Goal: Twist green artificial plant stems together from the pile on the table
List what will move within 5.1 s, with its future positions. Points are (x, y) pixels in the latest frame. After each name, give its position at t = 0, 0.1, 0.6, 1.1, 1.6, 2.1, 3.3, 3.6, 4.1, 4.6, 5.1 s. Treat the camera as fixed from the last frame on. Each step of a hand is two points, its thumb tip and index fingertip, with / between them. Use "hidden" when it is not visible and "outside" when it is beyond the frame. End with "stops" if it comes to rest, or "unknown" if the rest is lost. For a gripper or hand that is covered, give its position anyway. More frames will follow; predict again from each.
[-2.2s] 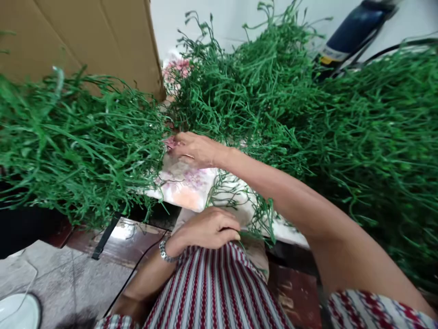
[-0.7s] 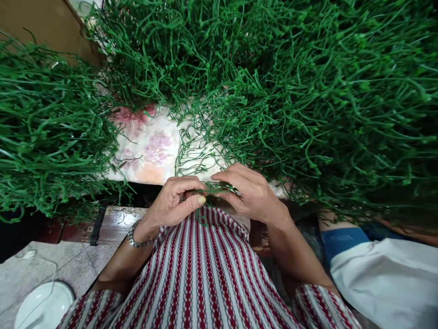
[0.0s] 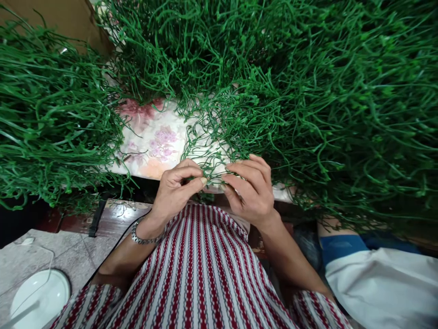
small bunch of green stems: (212, 181) (212, 179) (205, 179) (191, 172) (209, 181) (212, 193) (206, 229) (212, 210) (210, 203) (212, 199) (213, 199)
left hand: (207, 179)/(205, 181) (205, 176)/(203, 181) (200, 163)/(196, 168) (192, 142)/(186, 148) (212, 180)/(206, 187) (211, 192)/(203, 200) (208, 231)/(188, 233) (212, 209)/(208, 212) (210, 202)/(210, 206) (212, 194)/(215, 192) (209, 195)/(208, 202)
right hand: (225, 185)/(221, 178) (224, 185)/(222, 181) (214, 183)/(215, 181) (204, 210)/(201, 212) (208, 189)/(205, 164) (211, 196)/(216, 198) (220, 232)/(220, 233) (222, 217)/(221, 220) (218, 198)/(217, 200) (211, 199)/(211, 195) (212, 198)/(214, 198)

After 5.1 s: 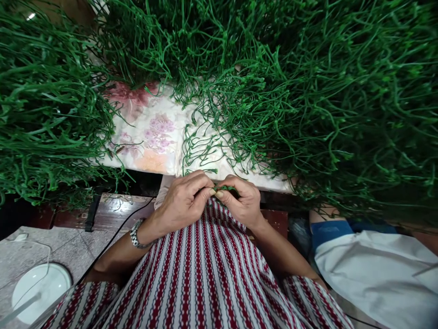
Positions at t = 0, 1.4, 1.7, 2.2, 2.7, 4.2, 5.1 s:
small bunch of green stems: (216, 192) (215, 197) (212, 194) (214, 199) (216, 209) (182, 160) (196, 170)
left hand: (213, 188)/(211, 195) (212, 195)/(213, 202) (206, 198)/(206, 203) (217, 206)/(200, 212) (216, 212)/(207, 222) (176, 146)/(191, 154) (190, 159)/(202, 158)
right hand: (216, 192)/(217, 191) (218, 199)/(215, 198) (218, 198)/(214, 197) (218, 201)/(211, 197) (218, 205)/(217, 210) (250, 184)/(242, 175) (202, 172)/(195, 165)

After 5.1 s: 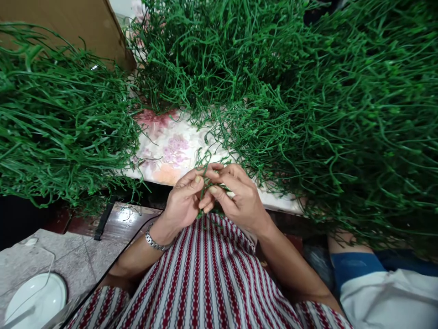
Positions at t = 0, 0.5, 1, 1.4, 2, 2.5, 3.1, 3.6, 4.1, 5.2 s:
small bunch of green stems: (207, 185) (212, 189) (216, 238) (215, 247) (171, 165) (180, 153) (212, 190) (210, 189) (214, 201) (213, 211)
left hand: (203, 175)/(214, 175) (213, 193)/(213, 189) (212, 232)/(196, 243) (207, 240)/(197, 258) (179, 166)/(180, 182) (184, 144)/(196, 159) (209, 193)/(209, 193) (206, 191)/(203, 193) (212, 203)/(198, 215) (207, 213)/(205, 220)
right hand: (213, 188)/(206, 180) (214, 195)/(214, 193) (217, 240)/(232, 247) (227, 253)/(228, 262) unknown

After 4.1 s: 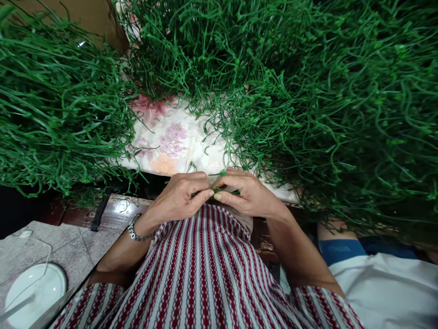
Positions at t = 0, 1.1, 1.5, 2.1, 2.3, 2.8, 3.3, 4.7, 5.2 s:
small bunch of green stems: (215, 190) (213, 200) (209, 209) (207, 194) (208, 197) (204, 209) (204, 199) (201, 206) (203, 208)
left hand: (212, 192)/(199, 204) (207, 202)/(205, 209) (214, 217)/(195, 222) (207, 195)/(203, 205) (209, 197)/(202, 207) (208, 211)/(193, 216) (205, 192)/(209, 197) (202, 194)/(199, 196) (202, 195)/(200, 198)
right hand: (215, 196)/(215, 195) (218, 204)/(213, 204) (214, 210)/(218, 219) (204, 202)/(205, 198) (204, 203)/(209, 200) (211, 210)/(213, 213) (216, 191)/(213, 193) (207, 203)/(211, 210) (212, 208)/(211, 212)

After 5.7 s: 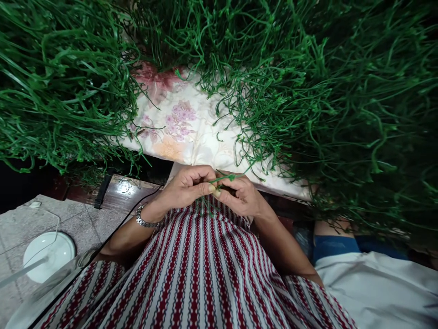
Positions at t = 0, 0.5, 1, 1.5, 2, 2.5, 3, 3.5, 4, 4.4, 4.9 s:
small bunch of green stems: (216, 186) (208, 197) (203, 189) (212, 172) (216, 174) (213, 172) (214, 172) (214, 182) (210, 187) (213, 186) (213, 177)
left hand: (217, 187)/(208, 190) (208, 193)/(206, 197) (197, 171)/(196, 174) (213, 160)/(206, 163) (223, 161)/(213, 165) (211, 154)/(205, 156) (210, 153)/(204, 157) (210, 154)/(202, 161) (209, 155)/(204, 164) (212, 156)/(206, 161) (214, 167)/(212, 171)
right hand: (213, 194)/(215, 195) (220, 205)/(219, 208) (235, 192)/(232, 198) (220, 171)/(219, 176) (208, 183)/(217, 183) (214, 179)/(212, 170) (211, 179)/(213, 178) (208, 189)/(205, 189) (206, 194)/(203, 195) (209, 192)/(210, 192) (206, 184)/(212, 180)

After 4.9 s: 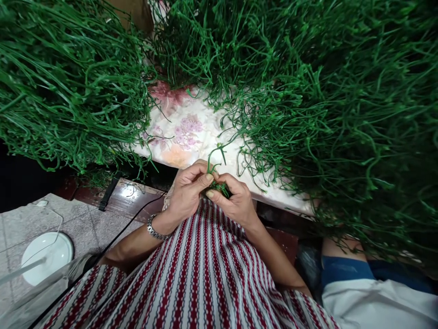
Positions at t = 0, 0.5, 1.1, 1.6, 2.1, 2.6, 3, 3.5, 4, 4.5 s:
small bunch of green stems: (216, 186) (217, 193) (212, 189) (220, 186) (219, 190) (217, 194) (222, 192) (235, 191) (221, 180) (226, 184)
left hand: (217, 176)/(215, 180) (215, 183)/(217, 189) (213, 171)/(208, 182) (221, 174)/(220, 178) (214, 177)/(214, 182) (213, 174)/(204, 186) (215, 175)/(204, 187) (220, 187)/(211, 196) (212, 164)/(201, 175) (221, 170)/(223, 167)
right hand: (209, 191)/(215, 188) (220, 195)/(221, 197) (216, 188)/(215, 191) (212, 187)/(214, 185) (217, 189)/(217, 191) (218, 197)/(218, 201) (228, 189)/(223, 191) (259, 172)/(253, 176) (248, 181)/(242, 181) (224, 188)/(225, 184)

